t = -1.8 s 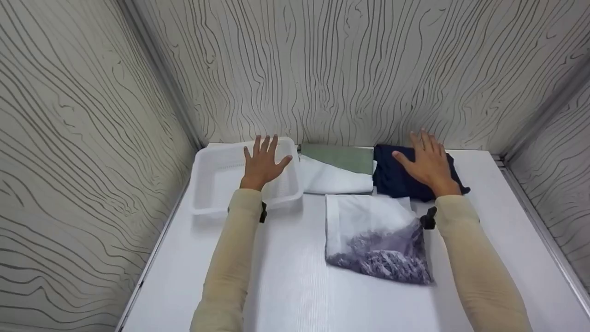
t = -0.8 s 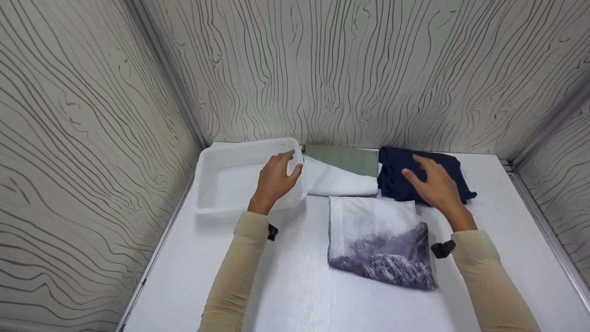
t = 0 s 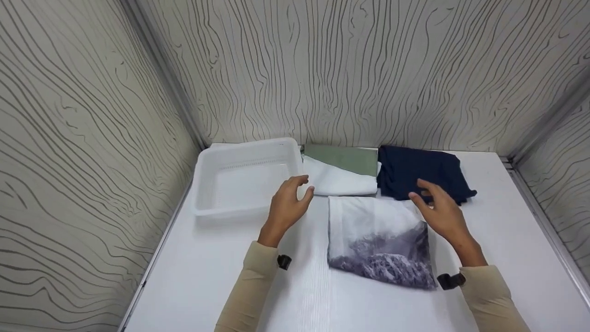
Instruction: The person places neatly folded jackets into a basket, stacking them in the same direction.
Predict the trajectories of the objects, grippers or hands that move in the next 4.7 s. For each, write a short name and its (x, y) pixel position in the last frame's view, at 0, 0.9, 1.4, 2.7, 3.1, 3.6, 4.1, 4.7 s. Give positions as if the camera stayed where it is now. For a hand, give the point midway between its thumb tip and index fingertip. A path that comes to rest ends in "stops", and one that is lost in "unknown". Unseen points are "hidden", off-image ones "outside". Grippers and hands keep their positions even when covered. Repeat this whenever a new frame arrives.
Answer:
folded white and purple mountain-print jacket: (380, 241) (380, 241) (379, 241) (378, 243) (375, 243) (371, 241) (371, 242) (372, 232)
left hand: (318, 190) (336, 217) (339, 224) (348, 223) (342, 219) (350, 225) (349, 228) (350, 216)
right hand: (421, 196) (425, 217) (430, 227) (414, 233) (418, 226) (405, 231) (402, 232) (405, 225)

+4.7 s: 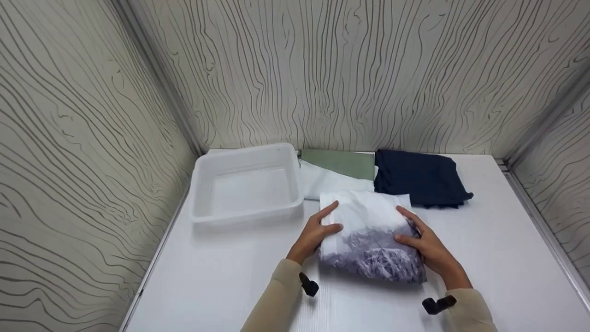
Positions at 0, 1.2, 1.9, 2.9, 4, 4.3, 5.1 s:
folded white and purple mountain-print jacket: (370, 236) (350, 210) (332, 202) (302, 192) (272, 183) (267, 181) (257, 172)
left hand: (348, 221) (327, 200) (308, 193) (277, 189) (249, 184) (244, 182) (233, 175)
right hand: (403, 229) (384, 204) (367, 195) (334, 185) (305, 178) (301, 175) (292, 167)

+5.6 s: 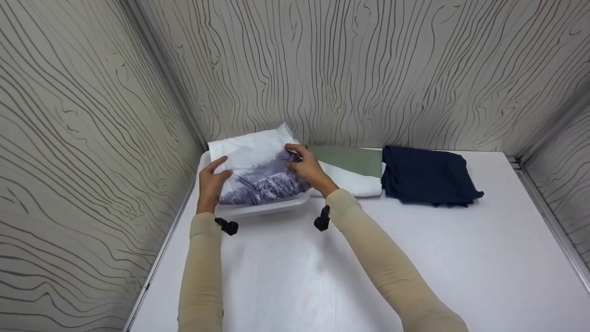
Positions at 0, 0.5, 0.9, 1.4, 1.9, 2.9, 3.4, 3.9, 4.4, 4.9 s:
folded white and purple mountain-print jacket: (258, 168) (256, 172) (258, 181) stops
left hand: (236, 172) (234, 178) (235, 187) (236, 186) (248, 174) (324, 174) (337, 178) (334, 187) (329, 197) (329, 202)
right hand: (294, 164) (292, 169) (294, 178) (299, 176) (309, 170) (369, 173) (382, 181) (385, 191) (385, 193) (388, 196)

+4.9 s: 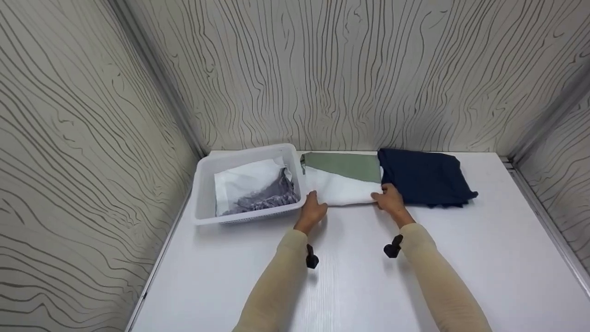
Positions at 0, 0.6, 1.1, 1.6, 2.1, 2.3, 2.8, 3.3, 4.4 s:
folded green and white jacket: (342, 179) (346, 189) (348, 202) (350, 208) (350, 211) (351, 216) (352, 220) (355, 220) (358, 218)
left hand: (326, 205) (327, 211) (322, 219) (319, 214) (318, 211) (322, 212) (325, 214) (325, 214) (339, 212)
right hand: (384, 198) (389, 208) (392, 222) (396, 221) (394, 218) (391, 221) (388, 219) (396, 217) (395, 213)

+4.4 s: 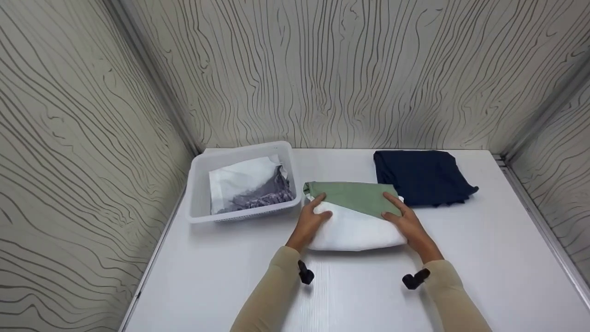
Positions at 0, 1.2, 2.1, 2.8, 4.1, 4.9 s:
folded green and white jacket: (354, 216) (355, 198) (342, 186) (324, 180) (291, 176) (274, 176)
left hand: (335, 210) (333, 193) (321, 181) (304, 176) (272, 173) (255, 174)
right hand: (390, 210) (393, 191) (382, 179) unknown

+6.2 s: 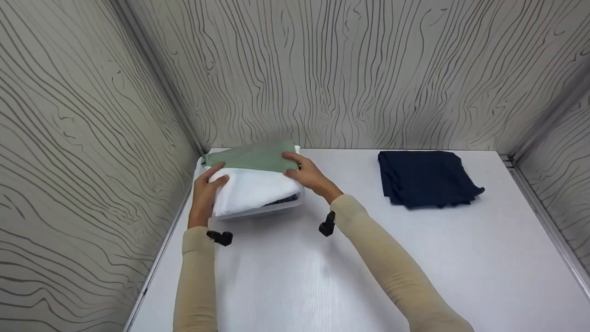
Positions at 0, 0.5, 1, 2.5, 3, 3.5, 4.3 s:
left hand: (233, 177) (231, 178) (231, 178) (237, 191) (256, 181) (288, 180) (347, 191)
right hand: (290, 171) (287, 173) (288, 175) (299, 182) (314, 182) (339, 181) (406, 184)

